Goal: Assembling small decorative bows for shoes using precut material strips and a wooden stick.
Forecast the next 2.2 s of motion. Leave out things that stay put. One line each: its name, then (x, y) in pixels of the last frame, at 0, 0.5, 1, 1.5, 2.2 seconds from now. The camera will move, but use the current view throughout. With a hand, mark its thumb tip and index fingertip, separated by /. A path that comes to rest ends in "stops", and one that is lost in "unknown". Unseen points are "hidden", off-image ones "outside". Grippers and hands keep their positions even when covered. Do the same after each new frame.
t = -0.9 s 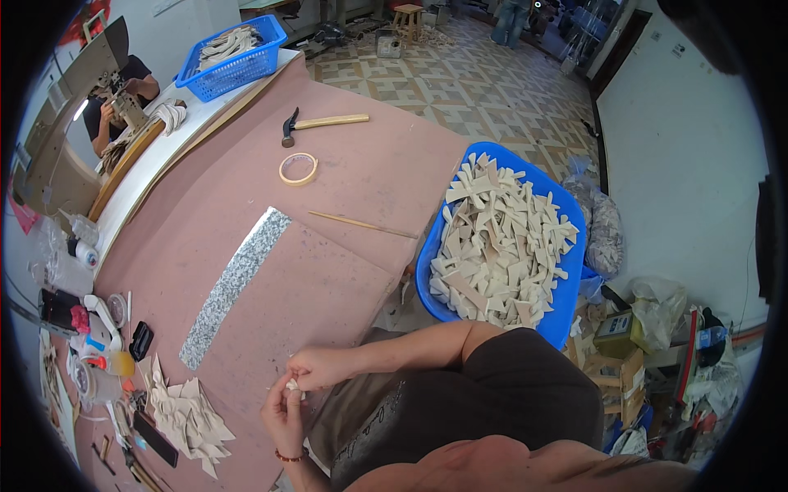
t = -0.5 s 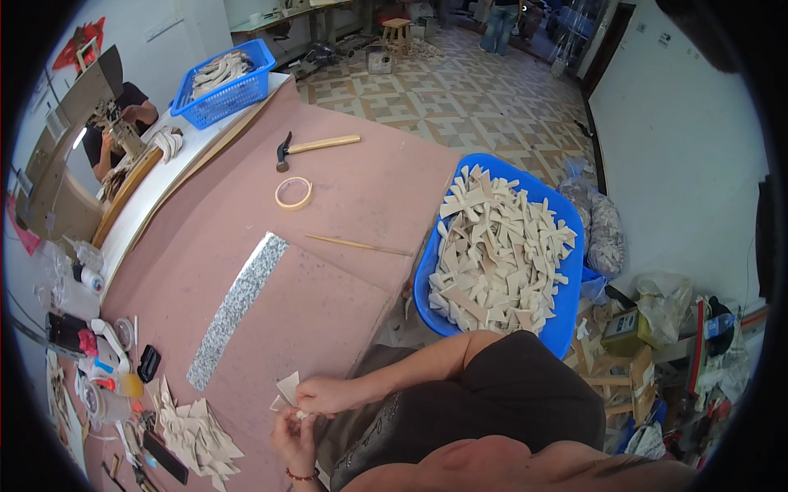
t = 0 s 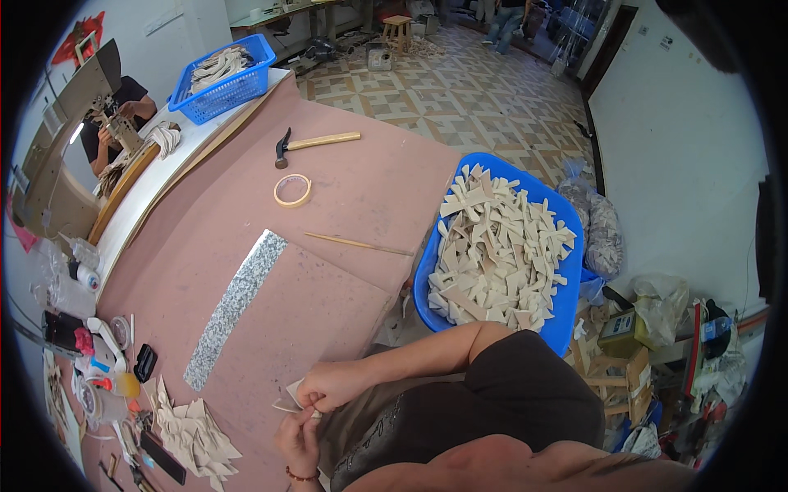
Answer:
beige fabric bow: (302, 401) (290, 406) (331, 432) (307, 412) (313, 433)
left hand: (312, 417)/(308, 413) (291, 415)/(299, 419) (329, 445)/(322, 447) (299, 414)/(300, 415) (323, 458)/(312, 463)
right hand: (316, 413)/(317, 411) (296, 407)/(300, 401) (332, 422)/(334, 413) (300, 401)/(317, 407) (318, 425)/(334, 431)

